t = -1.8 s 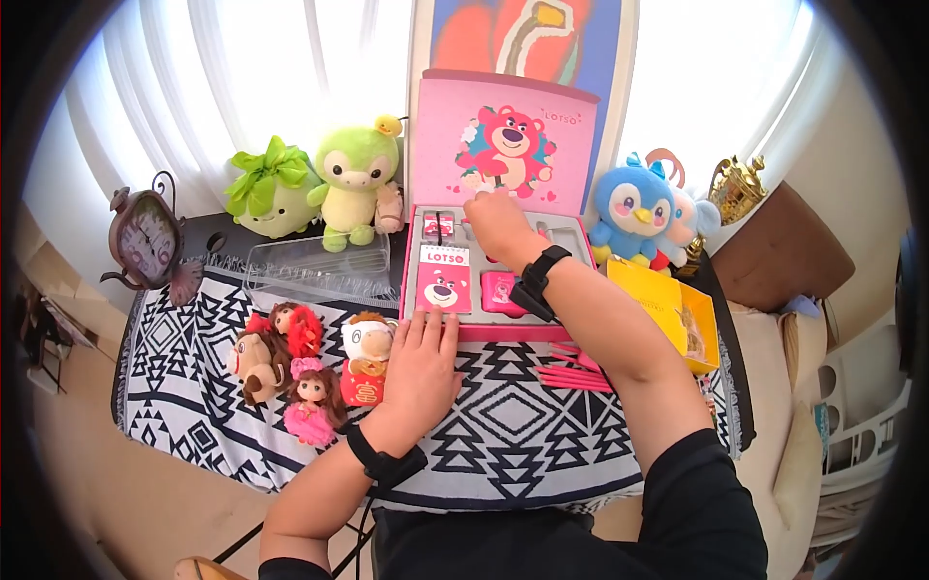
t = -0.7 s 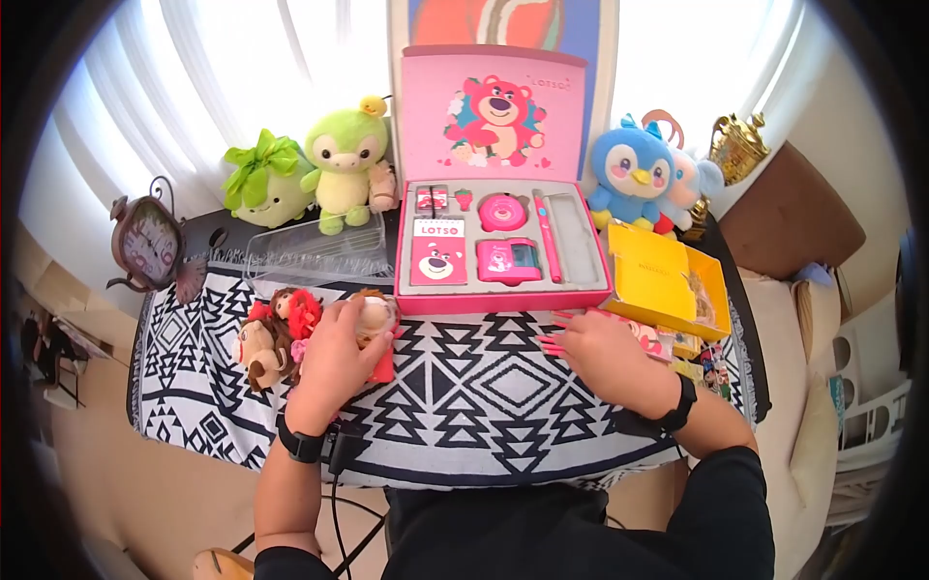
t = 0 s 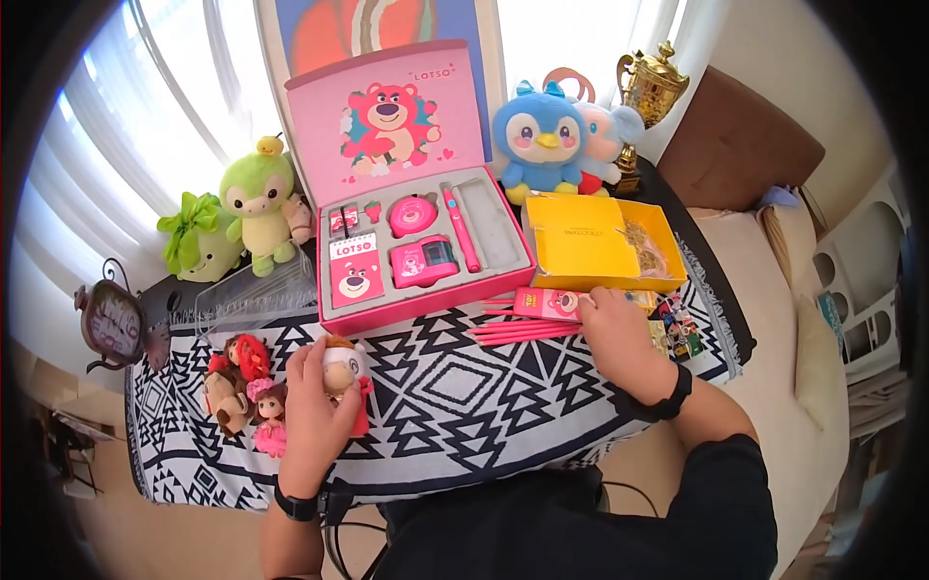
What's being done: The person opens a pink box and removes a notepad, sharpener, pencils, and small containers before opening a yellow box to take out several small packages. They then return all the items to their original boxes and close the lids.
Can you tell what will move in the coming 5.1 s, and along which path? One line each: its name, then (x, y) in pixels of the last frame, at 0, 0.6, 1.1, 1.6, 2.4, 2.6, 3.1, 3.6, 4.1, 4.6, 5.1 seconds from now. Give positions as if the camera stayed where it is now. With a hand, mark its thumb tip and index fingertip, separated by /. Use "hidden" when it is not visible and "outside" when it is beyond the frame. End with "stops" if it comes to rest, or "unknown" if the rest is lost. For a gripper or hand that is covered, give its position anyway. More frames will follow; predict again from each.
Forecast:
pink Lotso pencil carton: (559, 304) (494, 385) (477, 388) (451, 385) (464, 385) (464, 384) (459, 380) (459, 371) (449, 376) (470, 376) (449, 372)
pink pencil: (525, 339) (525, 339) (524, 339) (532, 354) (508, 371) (507, 372) hidden hidden hidden hidden hidden
pink pencil: (525, 335) (525, 335) (525, 335) (525, 335) (526, 333) (525, 333) (538, 358) hidden hidden hidden hidden
pink pencil: (524, 329) (524, 329) (524, 329) (524, 329) (524, 329) (524, 329) (524, 329) (524, 329) (526, 325) (522, 355) hidden
left hand: (353, 387)/(323, 341) (451, 410)/(433, 362) (434, 419)/(428, 381) (408, 416)/(403, 378) (432, 415)/(424, 377) (430, 413)/(420, 376) (429, 409)/(415, 372) (429, 403)/(413, 368) (419, 407)/(403, 374) (439, 408)/(423, 375) (423, 402)/(405, 372)
right hand: (595, 329)/(589, 314) (540, 388)/(527, 365) (575, 339)/(573, 334) (592, 353)/(589, 346) (558, 342)/(560, 335) (567, 338)/(567, 331) (588, 348)/(585, 337) (542, 341)/(542, 312) (575, 331)/(574, 324) (552, 355)/(543, 331) (558, 337)/(554, 319)

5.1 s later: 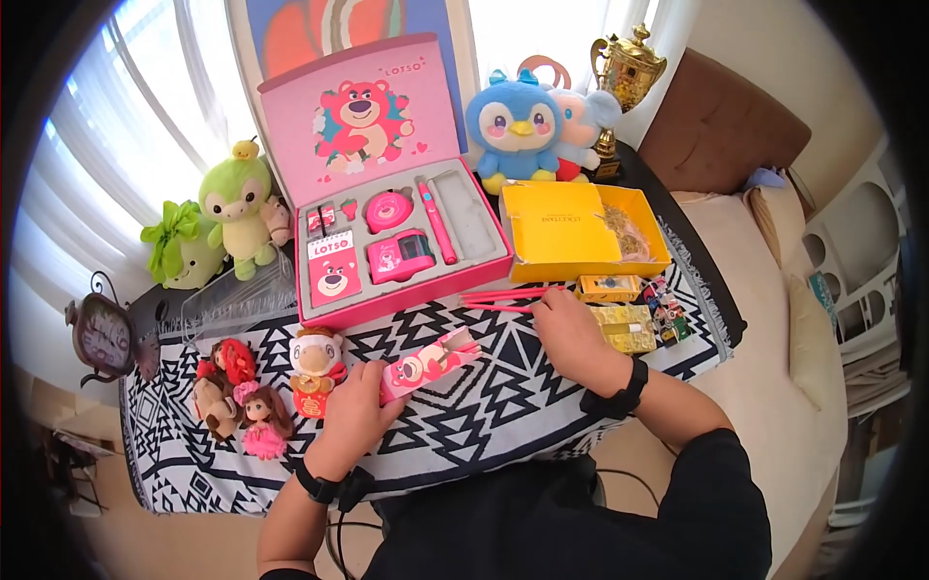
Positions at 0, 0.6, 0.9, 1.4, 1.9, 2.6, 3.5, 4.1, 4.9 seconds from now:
pink Lotso pencil carton: (427, 365) (436, 365) (450, 365) (430, 368) (426, 371) (445, 373) (429, 375) (437, 374) (467, 397)
pink pencil: (508, 307) (508, 332) hidden hidden hidden hidden hidden hidden hidden
pink pencil: (508, 299) (508, 299) (508, 299) (505, 306) (504, 328) hidden hidden hidden hidden
pink pencil: (508, 291) (508, 291) (508, 291) (508, 291) (508, 291) (508, 291) (496, 331) (472, 347) hidden
left hand: (405, 397)/(386, 368) (412, 399)/(393, 366) (424, 401)/(406, 366) (407, 405)/(388, 370) (403, 406)/(383, 372) (421, 408)/(403, 374) (409, 409)/(388, 376) (415, 409)/(396, 375) (437, 428)/(437, 391)
right hand: (539, 326)/(534, 308) (547, 322)/(542, 313) (492, 347)/(493, 298) (550, 319)/(544, 306) (557, 320)/(550, 310) (484, 348)/(476, 311) (558, 315)/(552, 305) (494, 371)/(479, 318) (517, 388)/(469, 358)

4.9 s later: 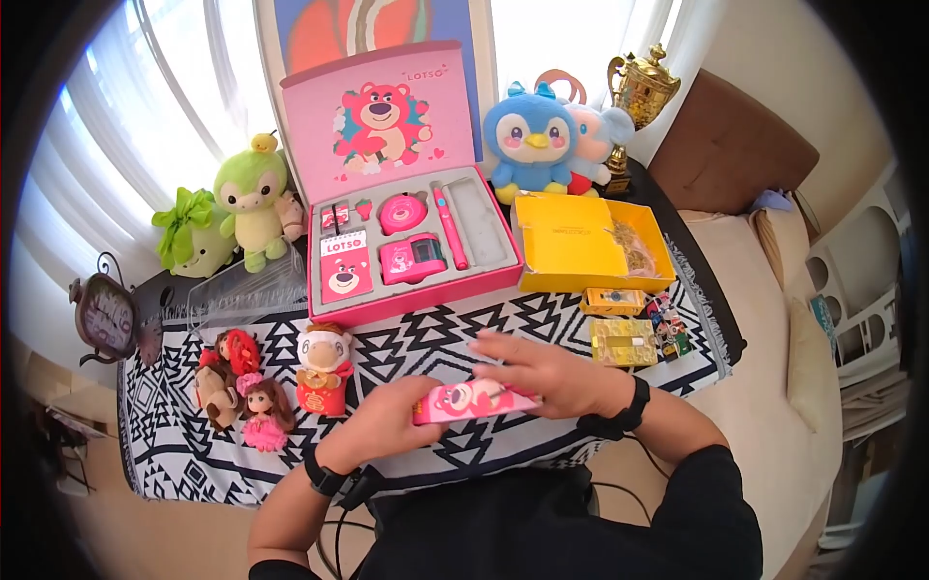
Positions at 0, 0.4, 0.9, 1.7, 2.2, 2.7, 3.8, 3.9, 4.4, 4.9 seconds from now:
pink Lotso pencil carton: (472, 400) (481, 397) (482, 419) (472, 217) stops
multicolored cartoon package: (668, 328) (668, 328) (668, 328) hidden hidden hidden (664, 314) (664, 314) (665, 247) (637, 261)
left hand: (441, 429)/(442, 393) (439, 405)/(452, 363) (443, 424)/(471, 391) (421, 356)/(401, 295) (421, 356)/(400, 297) (314, 370)/(283, 338) (321, 366)/(278, 339) (322, 370)/(278, 333) (519, 318)/(527, 283) (526, 284)/(542, 265)
right hand: (521, 394)/(478, 361) (516, 403)/(483, 385) (515, 428)/(475, 424) (484, 241)/(480, 233) (496, 259)/(482, 244) (493, 307)/(472, 295) (666, 333)/(685, 322) (663, 335)/(679, 328) (680, 257)/(682, 243) (649, 273)/(639, 255)

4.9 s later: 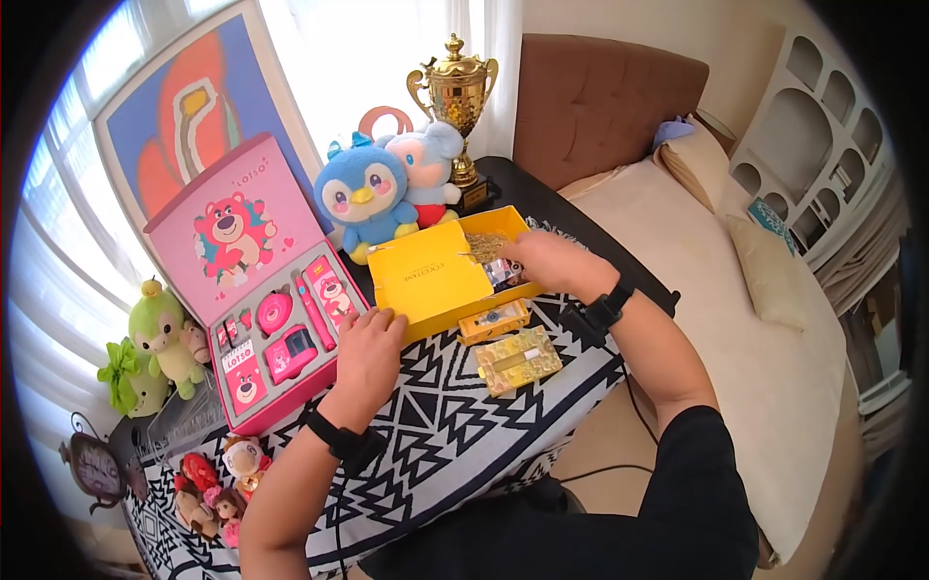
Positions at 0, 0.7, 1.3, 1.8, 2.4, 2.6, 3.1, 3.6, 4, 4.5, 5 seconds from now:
pale yellow patterned package: (517, 361) (513, 366) (502, 234) (492, 252) stops
small orange-yellow package: (493, 322) (493, 322) (493, 322) (493, 322) (486, 325) (491, 329) (504, 222) (479, 226) (481, 233) stops
left hand: (389, 343)/(398, 319) (440, 342)/(441, 317) (403, 337)/(413, 309) (401, 335)/(413, 310) (403, 336)/(412, 310) (403, 336)/(413, 310) (401, 335)/(414, 310) (403, 337)/(414, 312) (402, 337)/(413, 313) (414, 318)/(387, 294) (414, 312)/(381, 287)
right hand: (523, 277)/(507, 262) (544, 384)/(520, 345) (528, 248)/(513, 222) (519, 262)/(501, 253) (516, 329)/(507, 318) (516, 330)/(510, 315) (531, 233)/(526, 217) (506, 228)/(497, 220) (501, 233)/(496, 230) (516, 223)/(518, 220) (519, 216)/(514, 197)

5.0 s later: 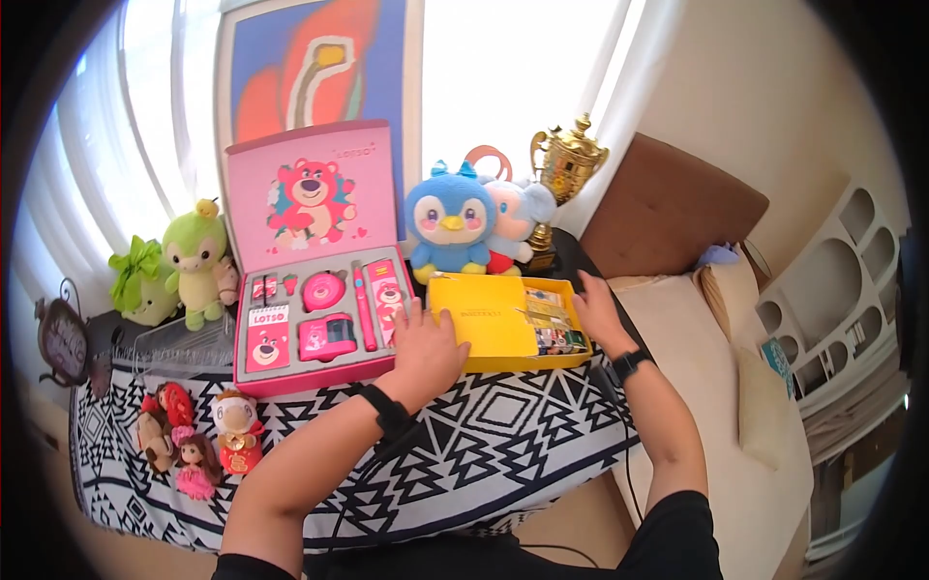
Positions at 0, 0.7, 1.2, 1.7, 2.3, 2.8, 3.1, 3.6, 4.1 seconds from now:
yellow cardboard box: (507, 320) (477, 319) (499, 322) (492, 324) (483, 323) stops
white plush animal in red outfit: (238, 431) (238, 431) (238, 431) (238, 431) (230, 420) (197, 396) (189, 320) (157, 307) (178, 336)
left hand: (463, 346)/(439, 311) (461, 343)/(447, 304) (474, 344)/(465, 309) (479, 394)/(475, 358) (246, 430)/(206, 387) (230, 424)/(178, 368) (196, 373)/(176, 330) (192, 373)/(202, 364) (196, 372)/(201, 367)
right hand: (577, 295)/(578, 276) (519, 309)/(507, 307) (542, 317)/(533, 310) (556, 313)/(560, 288) (305, 421)/(290, 401) (196, 413)/(204, 376) (200, 332)/(212, 286) (174, 315)/(174, 274) (203, 349)/(196, 316)

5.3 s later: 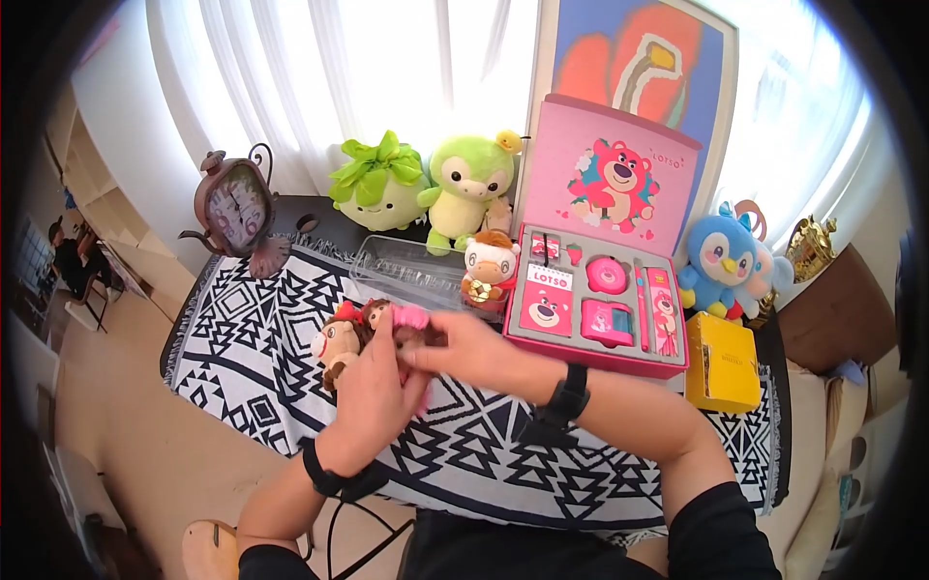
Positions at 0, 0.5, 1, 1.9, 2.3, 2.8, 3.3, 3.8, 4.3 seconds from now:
doll in pink dress: (414, 348) (419, 237) (432, 279) (443, 276) stops
doll in red dress: (376, 318) (376, 318) (376, 318) (405, 327) (386, 236) (419, 255) (414, 260) stops
brown plush horse: (340, 351) (340, 351) (340, 351) (340, 351) (340, 351) (340, 351) (340, 351) (362, 356) (347, 237)
left hand: (415, 368)/(383, 304) (424, 247)/(411, 219) (426, 278)/(427, 263) (400, 310)/(386, 295) (380, 236)/(367, 189) (415, 260)/(413, 236) (356, 263)/(346, 236) (362, 336)/(360, 340) (336, 242)/(316, 223)
right hand: (404, 356)/(400, 339) (410, 242)/(426, 223) (432, 274)/(442, 260) (473, 272)/(485, 244) (474, 269)/(481, 243) (481, 271)/(490, 252) (486, 274)/(488, 246) (512, 359)/(509, 332) (551, 407)/(547, 380)

